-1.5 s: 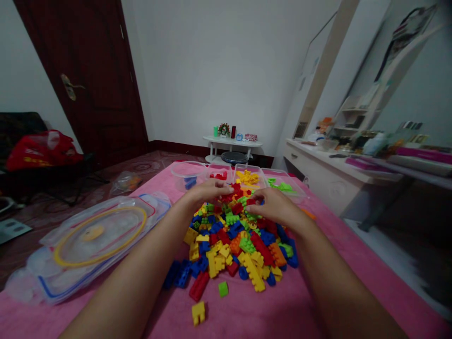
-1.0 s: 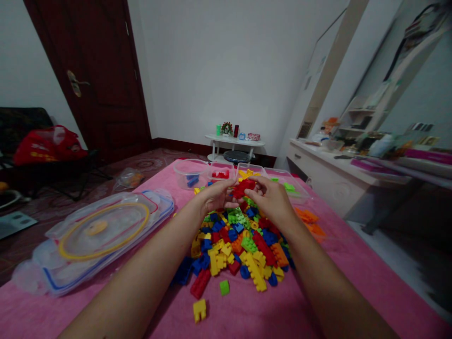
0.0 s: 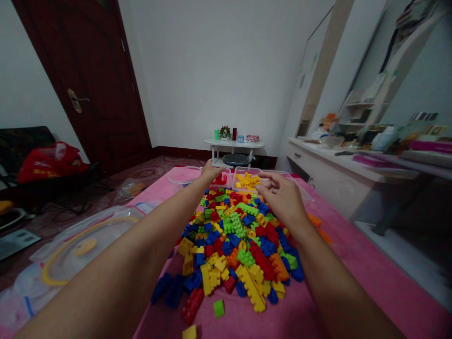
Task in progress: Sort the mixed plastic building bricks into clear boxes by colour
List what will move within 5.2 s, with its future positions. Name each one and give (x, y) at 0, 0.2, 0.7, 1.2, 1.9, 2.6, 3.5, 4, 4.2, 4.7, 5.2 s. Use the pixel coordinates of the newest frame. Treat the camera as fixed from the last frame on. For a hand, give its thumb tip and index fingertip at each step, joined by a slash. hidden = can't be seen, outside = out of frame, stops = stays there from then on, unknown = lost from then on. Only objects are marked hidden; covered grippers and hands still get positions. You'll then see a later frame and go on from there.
green building bricks: (237, 224) (237, 224) (239, 225) (233, 192) (238, 198) (281, 176) hidden hidden hidden hidden hidden
red building bricks: hidden hidden hidden hidden hidden hidden (250, 195) (265, 189) (266, 191) (238, 200) (229, 182)
right hand: (257, 186)/(257, 177) (256, 193)/(252, 187) (253, 213)/(243, 201) (251, 214)/(248, 206) (238, 197)/(241, 195) (280, 172)/(289, 172) (245, 201)/(243, 194) (257, 192)/(259, 186) (255, 192)/(257, 187) (235, 200)/(238, 189) (242, 191)/(246, 187)

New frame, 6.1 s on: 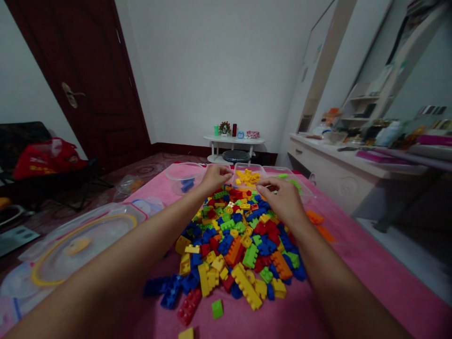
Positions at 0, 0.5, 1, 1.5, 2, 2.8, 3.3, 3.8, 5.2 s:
green building bricks: hidden (240, 228) (238, 232) (247, 209) (241, 206) (232, 200) (242, 198) (286, 170) hidden
left hand: (232, 176)/(232, 177) (227, 231)/(234, 218) (231, 228)/(227, 222) (221, 191)/(220, 191) (210, 211)/(206, 207) (241, 198)/(237, 193) (242, 190)/(236, 181) (222, 188)/(224, 188) (226, 203)/(235, 200)
right hand: (259, 187)/(256, 187) (249, 226)/(236, 219) (246, 231)/(240, 227) (250, 211)/(240, 199) (250, 204)/(239, 203) (232, 207)/(228, 185) (241, 205)/(236, 194) (278, 170)/(285, 169) (260, 213)/(254, 206)

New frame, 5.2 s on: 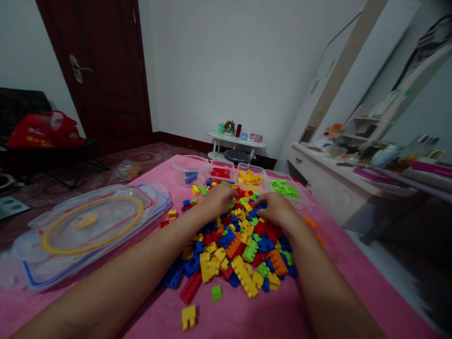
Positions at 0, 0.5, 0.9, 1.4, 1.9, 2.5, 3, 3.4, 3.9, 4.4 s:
blue building bricks: (260, 205) (243, 191) (218, 182) (194, 175) hidden hidden hidden hidden hidden hidden
left hand: (230, 199)/(238, 197) (239, 180)/(245, 190) unknown
right hand: (261, 212)/(255, 206) (244, 191)/(245, 184) (246, 184)/(249, 176) (246, 189)/(245, 186) (247, 193)/(243, 193) (245, 217)/(247, 208) (250, 217)/(248, 215) (248, 223)/(247, 215) (241, 209)/(231, 202) (239, 214)/(236, 212)

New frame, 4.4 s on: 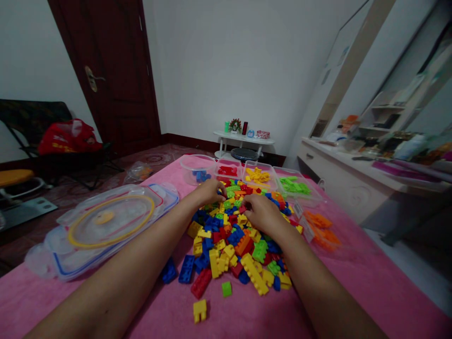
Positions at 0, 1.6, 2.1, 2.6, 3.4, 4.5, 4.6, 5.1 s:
blue building bricks: hidden hidden hidden hidden hidden (252, 189) (255, 193) (248, 203)
pile of mixed building bricks: (238, 237) (238, 237) (238, 237) (242, 222) (231, 225) (242, 240) stops
left hand: (223, 200)/(224, 197) (244, 169)/(243, 167) (242, 203)/(245, 205) (325, 312)/(323, 285) (256, 191)/(258, 187) (245, 186)/(247, 187) (240, 195)/(241, 194) (228, 235)/(236, 227)
right hand: (247, 212)/(244, 210) (282, 174)/(278, 171) (276, 204)/(274, 198) (289, 176)/(285, 178) (186, 261)/(199, 252) (260, 191)/(256, 188) (262, 194)/(258, 192) (249, 210)/(240, 205)

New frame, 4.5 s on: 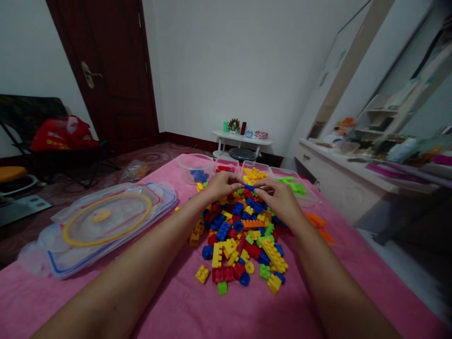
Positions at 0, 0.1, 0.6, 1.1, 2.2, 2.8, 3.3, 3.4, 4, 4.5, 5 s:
blue building bricks: (249, 188) (252, 192) (245, 202) (250, 201) (238, 200) (215, 149) (210, 159) (209, 161) (202, 175) stops
yellow building bricks: hidden hidden hidden hidden hidden (194, 220) (194, 220) (194, 220) (194, 220) (195, 224) (203, 225)
left hand: (242, 186)/(244, 186) (237, 194)/(237, 194) (225, 234)/(232, 225) (242, 210)/(239, 203) (247, 172)/(253, 194) (213, 142)/(213, 146) (212, 175)/(211, 176) (205, 184)/(206, 183) (205, 194)/(199, 197) (192, 224)/(201, 217) (199, 223)/(202, 222)
right hand: (256, 191)/(252, 188) (258, 194)/(254, 191) (246, 210)/(237, 204) (257, 210)/(254, 204) (248, 194)/(248, 187) (257, 180)/(255, 176) (257, 181)/(252, 180) (256, 182)/(251, 182) (246, 202)/(241, 200) (244, 204)/(237, 203) (242, 204)/(235, 203)

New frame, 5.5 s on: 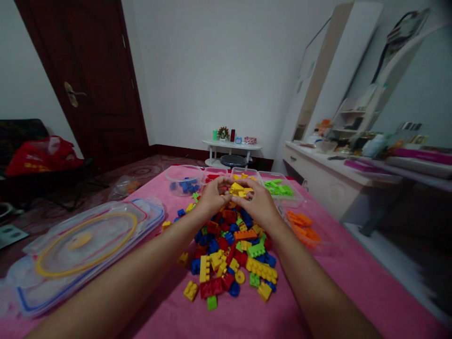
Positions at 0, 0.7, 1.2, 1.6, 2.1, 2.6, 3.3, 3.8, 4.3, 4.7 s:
yellow building bricks: (239, 190) (230, 205) (227, 207) (231, 199) (229, 198) (239, 181) stops
blue building bricks: hidden hidden hidden hidden hidden hidden (242, 203) (236, 203) (228, 186) (225, 189)
left hand: (233, 198)/(234, 185) (229, 207)/(233, 198) (229, 211)/(226, 207) (226, 197)/(224, 191) (228, 196)/(230, 192) (225, 198)/(230, 196) (232, 209)/(239, 194) (229, 203)/(236, 204) (232, 188)/(231, 190) (233, 194)/(227, 198)
right hand: (233, 197)/(233, 183) (233, 200)/(233, 194) (233, 208)/(228, 189) (238, 200)/(235, 188) (229, 202)/(228, 196) (244, 171)/(253, 166) (243, 206)/(241, 196) (240, 208)/(238, 202) (236, 197)/(235, 189) (252, 216)/(250, 218)

